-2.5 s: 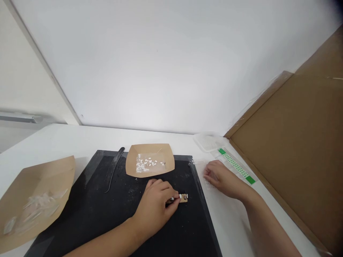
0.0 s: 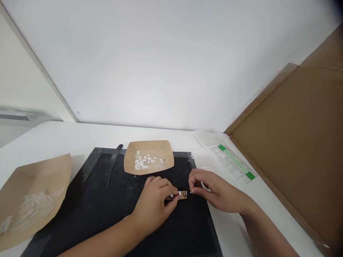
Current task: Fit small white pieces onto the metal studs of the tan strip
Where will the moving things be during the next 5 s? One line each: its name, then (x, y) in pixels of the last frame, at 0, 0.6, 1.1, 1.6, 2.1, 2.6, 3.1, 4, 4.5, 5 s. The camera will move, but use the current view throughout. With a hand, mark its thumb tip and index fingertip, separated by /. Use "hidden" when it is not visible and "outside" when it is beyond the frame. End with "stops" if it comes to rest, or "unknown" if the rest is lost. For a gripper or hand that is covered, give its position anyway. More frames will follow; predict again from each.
right hand: (190, 187)/(194, 193) (188, 189)/(191, 194) (187, 189)/(190, 194) (187, 188)/(191, 194) (187, 189)/(191, 194) (187, 189)/(190, 194) (187, 191)/(189, 193) (185, 193)/(189, 193) (186, 199)/(188, 192) (185, 199)/(187, 193)

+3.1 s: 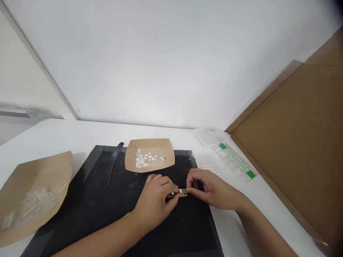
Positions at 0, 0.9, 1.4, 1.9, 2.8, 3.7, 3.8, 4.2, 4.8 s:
right hand: (188, 189)/(190, 191) (186, 190)/(190, 191) (187, 197)/(189, 190) (186, 197)/(188, 191) (184, 193)/(187, 191) (184, 192)/(187, 192) (184, 191)/(187, 192) (184, 195)/(185, 191) (188, 193)/(186, 193)

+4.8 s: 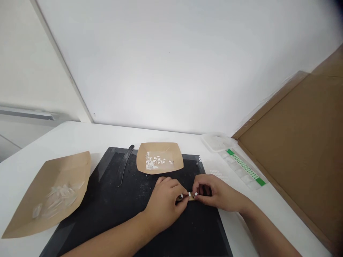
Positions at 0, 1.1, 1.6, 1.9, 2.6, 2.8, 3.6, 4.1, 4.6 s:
tan strip with metal studs: (188, 197) (186, 197) (186, 198) (185, 198) (183, 197) stops
left hand: (186, 197)/(188, 198) (187, 201)/(186, 199) (187, 200)/(186, 199) (187, 201)/(187, 197) (190, 201)/(187, 187) (182, 188)/(187, 189) (172, 198)/(180, 187) (178, 197)/(182, 196) (178, 195)/(175, 204)

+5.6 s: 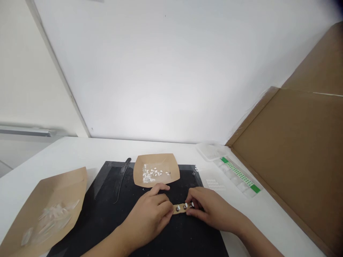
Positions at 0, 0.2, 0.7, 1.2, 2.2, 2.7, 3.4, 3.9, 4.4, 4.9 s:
metal stud with white top: hidden (170, 211) (172, 211) (174, 206) (173, 205) (174, 209) (173, 201) (173, 206) (174, 213) (173, 206)
left hand: (172, 207)/(173, 215) (174, 212)/(173, 215) (171, 210)/(175, 212) (172, 205)/(173, 205) (167, 206)/(170, 207) (168, 210)/(170, 211) (166, 202)/(174, 198) (166, 204)/(173, 203) (167, 208)/(172, 211) (168, 210)/(173, 204)
right hand: (190, 212)/(189, 206) (190, 212)/(189, 206) (190, 212)/(189, 206) (197, 216)/(190, 184) (171, 210)/(171, 209) (175, 211)/(170, 198) (173, 203)/(172, 212) (172, 210)/(173, 221) (173, 214)/(170, 226) (177, 211)/(173, 225)

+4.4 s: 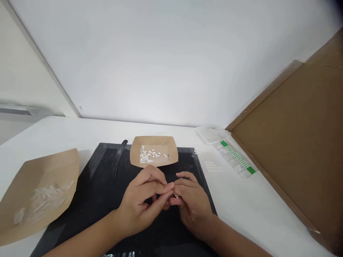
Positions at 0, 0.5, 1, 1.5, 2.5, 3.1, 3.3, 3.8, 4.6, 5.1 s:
metal stud with white top: (175, 195) (174, 189) (174, 190) (171, 193) (170, 190) (169, 190) (169, 190) stops
left hand: (167, 190)/(173, 194) (169, 192)/(173, 187) (170, 192)/(174, 187) (166, 195)/(171, 193) (165, 192)/(167, 193) (165, 196)/(162, 196) (167, 197)/(163, 194) (168, 192)/(168, 191) (168, 195)/(167, 197) (167, 191)/(167, 195)
right hand: (174, 197)/(170, 206) (179, 194)/(173, 206) (180, 191)/(176, 203) (174, 194)/(171, 202) (174, 190)/(171, 198) (172, 193)/(170, 203) (172, 192)/(170, 202) (174, 189)/(175, 203) (174, 194)/(171, 205) (174, 192)/(172, 204)

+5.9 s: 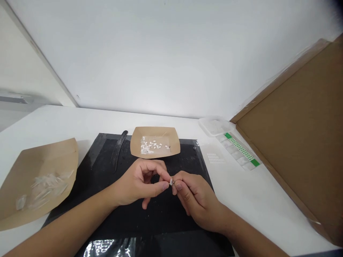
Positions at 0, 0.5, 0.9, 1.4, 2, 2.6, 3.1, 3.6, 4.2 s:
metal stud with white top: (172, 183) (173, 181) (175, 183) (173, 184) (175, 183) (178, 183) (179, 185) (177, 180) (175, 181)
left hand: (169, 185)/(171, 183) (169, 184)/(172, 180) (167, 184)/(174, 183) (165, 190)/(171, 185) (168, 181)/(173, 179) (170, 182)/(177, 178) (170, 186)/(179, 183) (169, 182)/(179, 179) (169, 180)/(176, 181)
right hand: (175, 181)/(175, 196) (177, 177)/(182, 200) (176, 176)/(180, 201) (176, 180)/(175, 204) (174, 188)/(178, 201) (181, 175)/(184, 198) (181, 176)/(177, 201) (178, 177)/(179, 192) (176, 178)/(179, 193)

